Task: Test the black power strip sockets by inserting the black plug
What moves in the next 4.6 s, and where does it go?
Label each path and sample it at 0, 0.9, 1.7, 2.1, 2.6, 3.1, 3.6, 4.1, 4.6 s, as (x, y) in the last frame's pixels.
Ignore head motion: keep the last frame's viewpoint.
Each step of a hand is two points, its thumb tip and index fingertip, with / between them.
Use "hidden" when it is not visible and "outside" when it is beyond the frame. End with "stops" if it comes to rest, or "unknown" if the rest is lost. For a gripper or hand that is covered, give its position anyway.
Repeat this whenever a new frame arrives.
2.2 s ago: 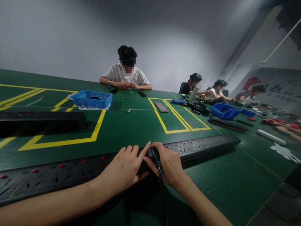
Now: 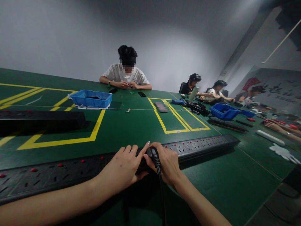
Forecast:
black plug with cord: (153, 153) (175, 143) (172, 146) (170, 147) (166, 149) (163, 151) (167, 151) (165, 149) (163, 152)
right hand: (147, 155)/(150, 146) (167, 141)/(170, 136) (166, 145)/(167, 141) (164, 146)/(166, 143) (160, 147)/(162, 143) (157, 152)/(159, 146) (162, 150)/(164, 146) (159, 149)/(162, 145) (158, 152)/(160, 147)

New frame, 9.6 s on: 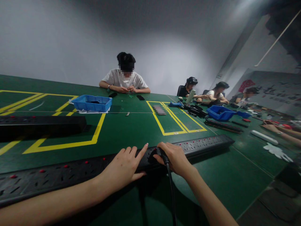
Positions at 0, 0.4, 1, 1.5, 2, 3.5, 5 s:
black plug with cord: (161, 153) (161, 153) (143, 160) stops
left hand: (145, 169)/(148, 145) (143, 171)/(147, 144) (120, 182)/(126, 152) (139, 176)/(142, 146) (136, 168)/(142, 145) (138, 170)/(140, 146) (138, 167)/(141, 145)
right hand: (157, 154)/(158, 150) (157, 154)/(159, 149) (139, 164)/(141, 153) (138, 163)/(144, 153) (141, 168)/(141, 154) (141, 164)/(140, 152) (140, 164)/(140, 153)

